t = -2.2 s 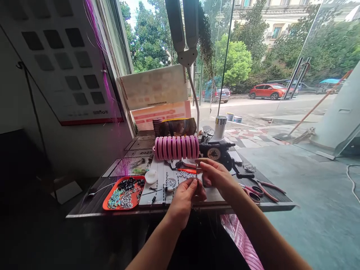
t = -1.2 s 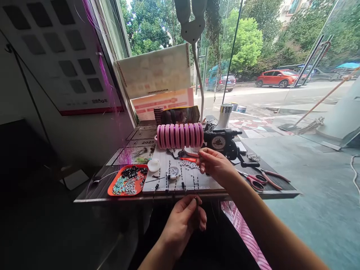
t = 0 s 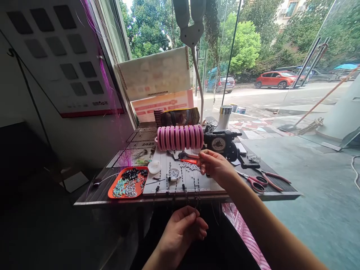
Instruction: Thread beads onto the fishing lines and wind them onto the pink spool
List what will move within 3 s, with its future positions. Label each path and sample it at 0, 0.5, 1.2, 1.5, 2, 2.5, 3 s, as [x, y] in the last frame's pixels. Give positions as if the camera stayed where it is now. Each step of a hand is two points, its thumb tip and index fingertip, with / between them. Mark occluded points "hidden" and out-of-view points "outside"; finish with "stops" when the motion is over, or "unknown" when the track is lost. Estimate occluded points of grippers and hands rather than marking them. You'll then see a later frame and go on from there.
beaded fishing line: [199, 187] [205, 168] [202, 174] [197, 179] stops
left hand: [197, 212]/[198, 215] [205, 170]/[204, 165] [203, 177]/[202, 182] [201, 185]/[198, 189] [199, 191]/[199, 196] [197, 184]/[197, 193] [198, 189]/[198, 197]

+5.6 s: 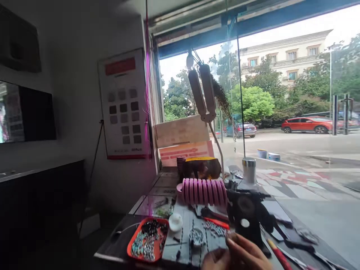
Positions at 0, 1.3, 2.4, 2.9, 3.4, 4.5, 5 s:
pink spool stack: [203, 192] [207, 187] [194, 191] [192, 194] [195, 197] [198, 190] [199, 189]

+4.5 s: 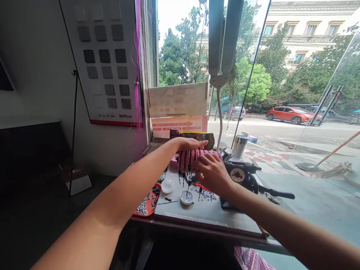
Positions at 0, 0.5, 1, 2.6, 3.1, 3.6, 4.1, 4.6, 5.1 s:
pink spool stack: [197, 160] [198, 159] [198, 159] [199, 159] [198, 159] [200, 159] [200, 158] [200, 162] [204, 163]
left hand: [209, 141]/[204, 150] [209, 142]/[203, 150] [209, 143]/[203, 150] [210, 142]/[206, 155] [211, 142]/[204, 154] [211, 142]/[205, 152] [212, 144]/[205, 155] [215, 153]/[209, 150] [218, 162]/[210, 152]
right hand: [198, 170]/[195, 170] [196, 169]/[194, 171] [200, 173]/[199, 174] [225, 159]/[221, 157] [221, 156]/[219, 158] [222, 155]/[219, 155] [224, 155]/[226, 156] [218, 161]/[212, 152] [197, 201]/[189, 199]

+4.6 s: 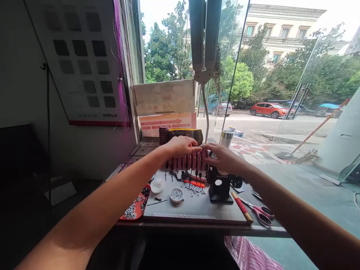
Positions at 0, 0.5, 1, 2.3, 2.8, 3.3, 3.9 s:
left hand: [201, 149]/[196, 146] [204, 158]/[197, 149] [204, 155]/[196, 151] [201, 145]/[198, 153] [197, 142]/[200, 149] [198, 140]/[200, 149] [198, 137]/[197, 151]
right hand: [204, 157]/[198, 149] [186, 199]/[178, 198] [187, 199]/[184, 201] [190, 175]/[190, 180] [194, 151]/[194, 154] [187, 154]/[187, 157] [177, 160]/[176, 162]

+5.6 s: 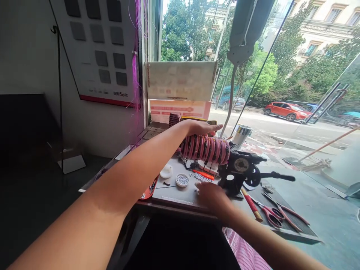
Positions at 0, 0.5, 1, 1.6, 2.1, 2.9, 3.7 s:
left hand: [226, 126]/[216, 138] [226, 129]/[216, 140] [224, 130]/[214, 141] [231, 136]/[214, 142] [230, 137]/[214, 145] [229, 136]/[214, 151] [229, 137]/[214, 151]
right hand: [203, 192]/[198, 191] [198, 196]/[195, 198] [198, 191]/[195, 196] [244, 151]/[241, 153] [239, 154]/[237, 155] [234, 156]/[233, 157] [231, 159]/[235, 162]

